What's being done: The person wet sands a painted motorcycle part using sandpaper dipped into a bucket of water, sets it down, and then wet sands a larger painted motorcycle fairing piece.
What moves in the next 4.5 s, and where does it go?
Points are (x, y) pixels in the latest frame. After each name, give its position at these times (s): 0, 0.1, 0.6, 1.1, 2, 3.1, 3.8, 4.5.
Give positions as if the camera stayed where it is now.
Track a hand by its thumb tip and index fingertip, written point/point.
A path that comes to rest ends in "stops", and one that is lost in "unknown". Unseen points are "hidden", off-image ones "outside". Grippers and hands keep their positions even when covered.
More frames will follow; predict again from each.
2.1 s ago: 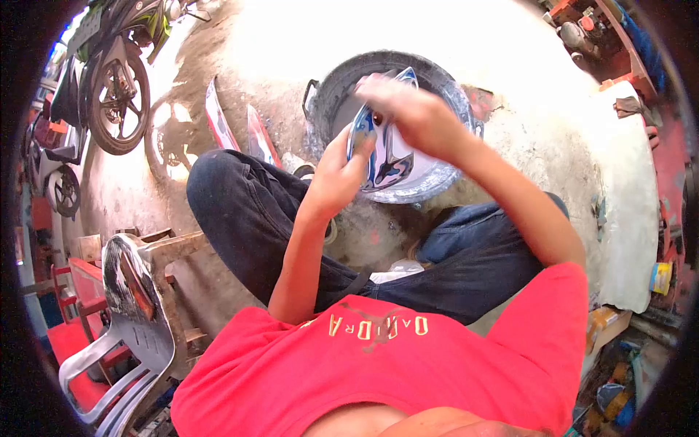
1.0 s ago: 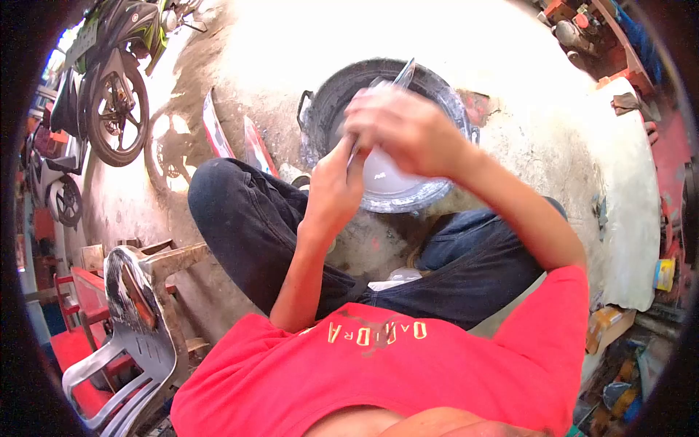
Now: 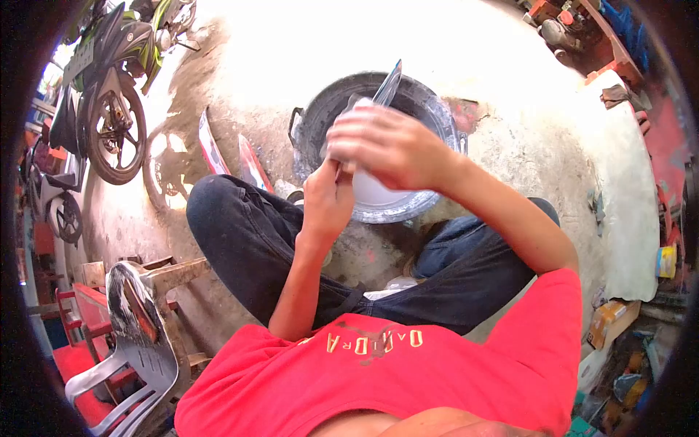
blue and white U-shaped motorcycle part: (374, 106) (360, 138) (363, 136) (366, 134) (365, 115) (325, 152) (336, 148) (339, 148)
dark gray sandpaper piece: hidden hidden hidden hidden (346, 166) (396, 158) (389, 162) (356, 145)
left hand: (353, 156)/(350, 143) (355, 158)/(352, 144) (353, 159)/(353, 149) (353, 163)/(354, 149) (347, 161)/(342, 151) (309, 147)/(308, 144) (313, 147)/(311, 140) (337, 148)/(344, 135)
right hand: (358, 157)/(337, 148) (378, 120)/(358, 112) (375, 124)/(357, 115) (381, 116)/(368, 102) (356, 159)/(329, 144) (392, 150)/(390, 153) (385, 150)/(382, 154) (358, 153)/(350, 141)

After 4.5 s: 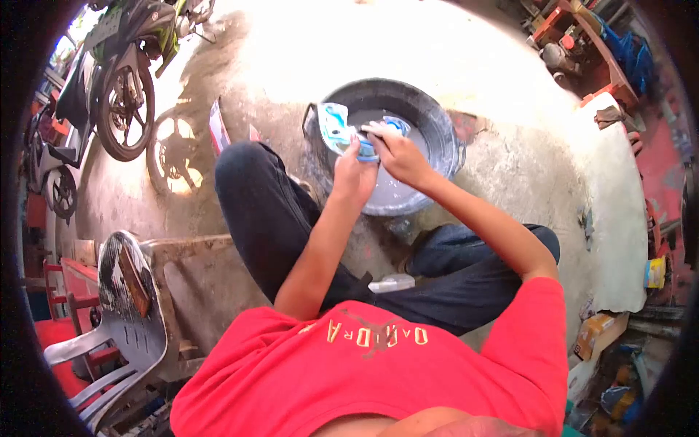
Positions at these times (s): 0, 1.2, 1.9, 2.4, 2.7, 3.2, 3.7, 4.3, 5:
blue and white U-shaped motorcycle part: (355, 137) (358, 117) (360, 123) (355, 120) (356, 118) (364, 125) (355, 121) stops
dark gray sandpaper piece: (371, 134) (371, 128) (390, 107) (376, 133) (371, 129) (404, 93) (376, 128) (377, 124) (373, 120)
left hand: (353, 137)/(360, 126) (344, 127)/(359, 118) (332, 123)/(356, 110) (336, 123)/(359, 109) (333, 120)/(358, 105) (332, 123)/(351, 109) (329, 121)/(351, 108) (326, 121)/(346, 106) (334, 123)/(351, 109)
right hand: (373, 141)/(366, 131) (388, 145)/(375, 130) (403, 130)/(393, 111) (388, 159)/(369, 134) (388, 156)/(370, 134) (411, 108)/(402, 93) (390, 156)/(374, 133) (393, 149)/(378, 127) (391, 144)/(377, 121)

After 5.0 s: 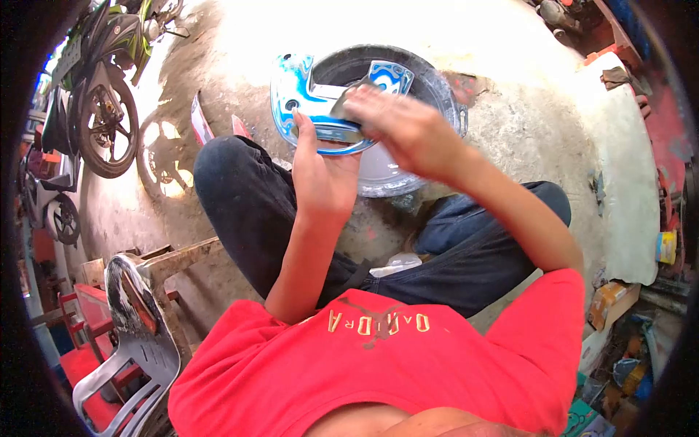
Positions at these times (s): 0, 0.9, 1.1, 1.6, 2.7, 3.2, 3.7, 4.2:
blue and white U-shaped motorcycle part: (327, 109) (305, 111) (318, 113) (318, 110) (327, 105) (334, 108) (323, 107) (324, 111)
dark gray sandpaper piece: (347, 103) (340, 125) (371, 80) (344, 121) (348, 115) (362, 96) (357, 111) (392, 81)
left hand: (300, 113)/(321, 91) (281, 122)/(305, 97) (282, 122)/(303, 96) (287, 118)/(307, 92) (292, 108)/(322, 86) (287, 108)/(322, 87) (276, 112)/(309, 89) (283, 111)/(314, 84)
right hand: (374, 128)/(352, 104) (366, 148)/(343, 124) (391, 108)/(377, 82) (374, 144)/(352, 117) (379, 131)/(356, 106) (374, 139)/(367, 94) (374, 164)/(361, 107) (370, 164)/(357, 106)

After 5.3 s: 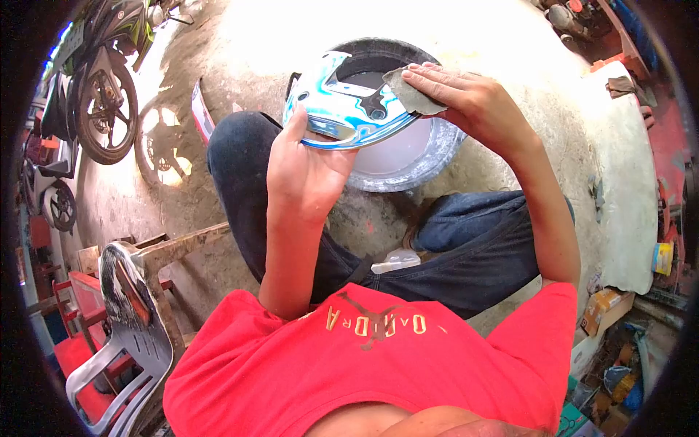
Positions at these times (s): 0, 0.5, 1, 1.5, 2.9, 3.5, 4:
blue and white U-shaped motorcycle part: (347, 106) (356, 114) (351, 106) (342, 104) (340, 104) (337, 104) (330, 101)
dark gray sandpaper piece: (413, 92) (422, 101) (467, 42) (383, 106) (379, 97) (378, 102) (393, 81)
left hand: (295, 104)/(324, 83) (308, 112)/(339, 94) (304, 100)/(327, 83) (303, 100)/(328, 81) (296, 99)/(323, 81) (296, 100)/(317, 82) (288, 100)/(311, 82)
right hand: (437, 111)/(410, 73) (440, 125)/(418, 84) (466, 62)/(458, 55) (399, 124)/(382, 90) (407, 117)/(383, 94) (405, 118)/(384, 95) (416, 103)/(394, 81)

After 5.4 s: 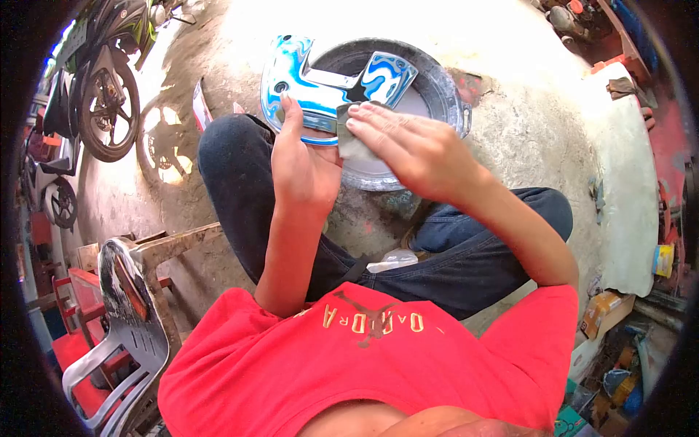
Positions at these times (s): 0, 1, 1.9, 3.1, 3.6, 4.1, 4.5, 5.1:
blue and white U-shaped motorcycle part: (324, 98) (338, 96) (324, 98) (316, 99) (322, 99) (318, 98) (326, 100) (325, 100)
dark gray sandpaper piece: (353, 131) (375, 96) (384, 60) (331, 111) (374, 70) (342, 108) (382, 68) (348, 96)
left hand: (285, 100)/(308, 81) (307, 95)/(331, 75) (278, 99)/(304, 79) (281, 100)/(306, 85) (278, 99)/(304, 81) (280, 98)/(306, 80) (282, 98)/(308, 80) (295, 99)/(321, 80)
right hand: (385, 135)/(360, 115) (402, 117)/(377, 85) (402, 89)/(387, 62) (366, 138)/(332, 117) (387, 104)/(367, 79) (375, 133)/(347, 110) (399, 93)/(382, 70) (373, 123)/(350, 103)

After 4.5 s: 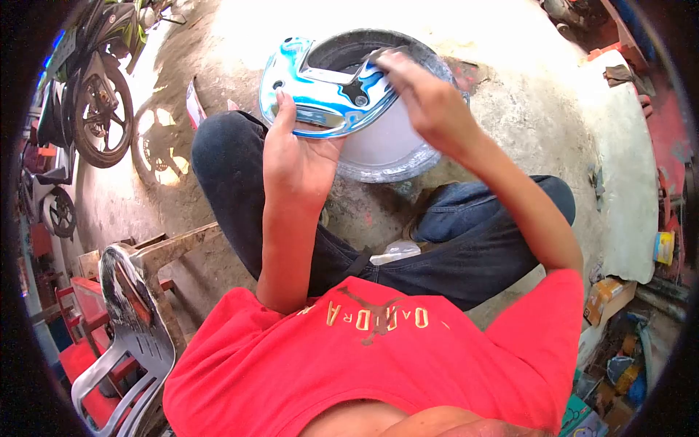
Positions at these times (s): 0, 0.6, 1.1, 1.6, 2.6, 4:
dark gray sandpaper piece: (380, 58) (345, 88) (375, 67) (344, 90) (336, 104) (349, 83)
right hand: (398, 83)/(380, 60) (373, 115)/(348, 94) (393, 92)/(374, 67) (375, 116)/(349, 94) (370, 135)/(339, 113) (379, 112)/(353, 86)

